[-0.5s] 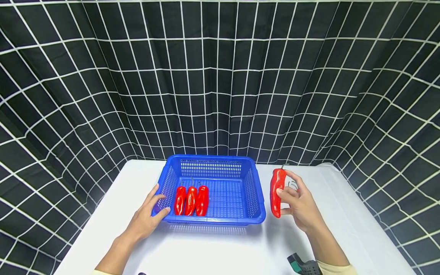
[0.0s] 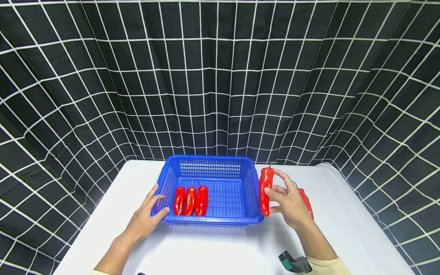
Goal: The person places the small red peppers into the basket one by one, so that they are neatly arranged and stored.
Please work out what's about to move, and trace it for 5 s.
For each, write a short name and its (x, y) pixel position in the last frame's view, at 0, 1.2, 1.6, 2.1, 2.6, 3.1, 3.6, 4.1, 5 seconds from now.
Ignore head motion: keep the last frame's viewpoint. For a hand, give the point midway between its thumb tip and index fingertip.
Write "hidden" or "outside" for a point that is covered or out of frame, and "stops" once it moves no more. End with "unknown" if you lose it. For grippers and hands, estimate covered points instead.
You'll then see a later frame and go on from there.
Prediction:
small red pepper: (265, 191) (236, 192) (232, 191) (224, 192) (219, 194) (217, 196) (215, 198) stops
right hand: (273, 179) (243, 180) (238, 180) (230, 182) (224, 185) (222, 186) (220, 191) (220, 196) (223, 191)

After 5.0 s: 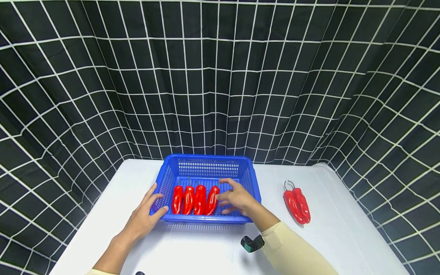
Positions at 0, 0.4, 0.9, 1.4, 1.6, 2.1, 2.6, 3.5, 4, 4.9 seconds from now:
right hand: (221, 190) (226, 187) (233, 183) (241, 182) (246, 182) (257, 181) (271, 182) (292, 185) (302, 185) (312, 186)

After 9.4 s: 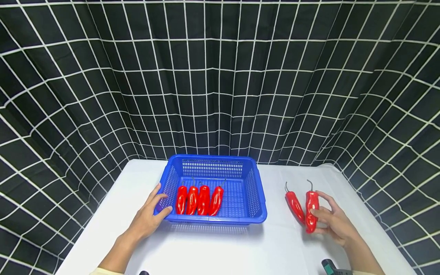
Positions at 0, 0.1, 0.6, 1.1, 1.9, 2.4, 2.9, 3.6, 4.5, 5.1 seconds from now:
small red pepper: (312, 211) (310, 211) (307, 208) (303, 206) (286, 198) (267, 194) (254, 192) (240, 191) (231, 196) (231, 198)
right hand: (318, 199) (316, 198) (313, 196) (309, 194) (293, 186) (275, 182) (260, 180) (245, 180) (235, 187) (234, 190)

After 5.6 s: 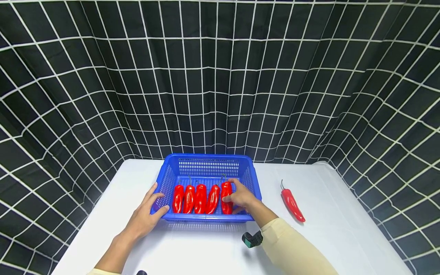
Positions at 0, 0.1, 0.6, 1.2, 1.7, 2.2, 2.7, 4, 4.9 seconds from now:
right hand: (229, 191) (229, 191) (229, 191) (230, 187) (235, 185) (242, 183) (249, 184) (279, 183) (297, 181)

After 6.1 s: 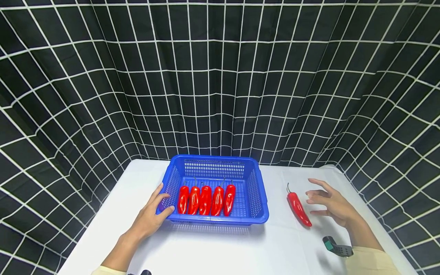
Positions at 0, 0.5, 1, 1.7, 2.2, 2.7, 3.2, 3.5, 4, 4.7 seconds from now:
right hand: (312, 188) (311, 192) (307, 197) (300, 199) (298, 201) (300, 201) (302, 202) (302, 202) (301, 201) (300, 199)

